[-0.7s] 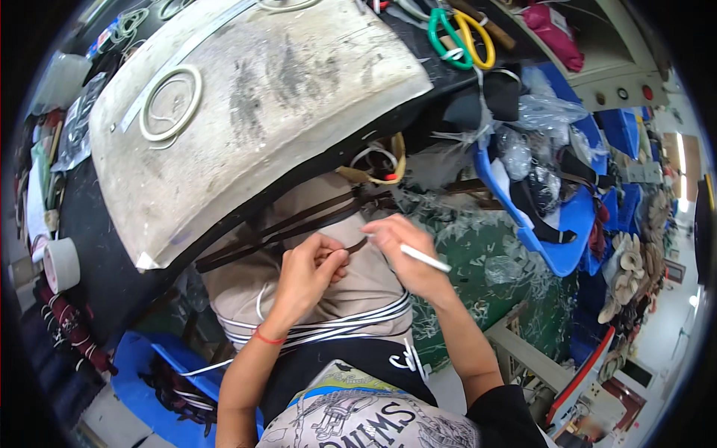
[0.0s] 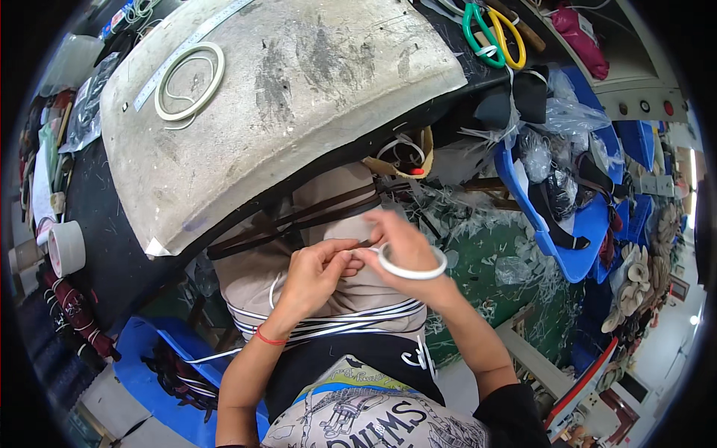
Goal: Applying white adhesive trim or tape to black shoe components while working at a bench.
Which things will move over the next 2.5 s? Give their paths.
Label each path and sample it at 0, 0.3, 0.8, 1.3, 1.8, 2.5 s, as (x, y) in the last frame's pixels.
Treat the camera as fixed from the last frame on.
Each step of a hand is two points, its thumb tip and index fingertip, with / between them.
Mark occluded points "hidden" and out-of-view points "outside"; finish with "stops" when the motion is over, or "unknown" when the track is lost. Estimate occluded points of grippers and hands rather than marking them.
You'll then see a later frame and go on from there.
white adhesive tape roll: (411, 261) (428, 237) (434, 222) stops
narrow dark brown strap: (362, 244) (361, 247) (365, 248) (321, 257) (317, 258) (321, 254)
left hand: (348, 254)/(355, 243) (342, 253)/(350, 248) (333, 256)/(330, 262) (232, 281)/(233, 284) (234, 275)/(231, 263) (234, 277)/(230, 279)
right hand: (368, 249)/(368, 219) (385, 239)/(389, 234) (397, 225)/(383, 233) stops

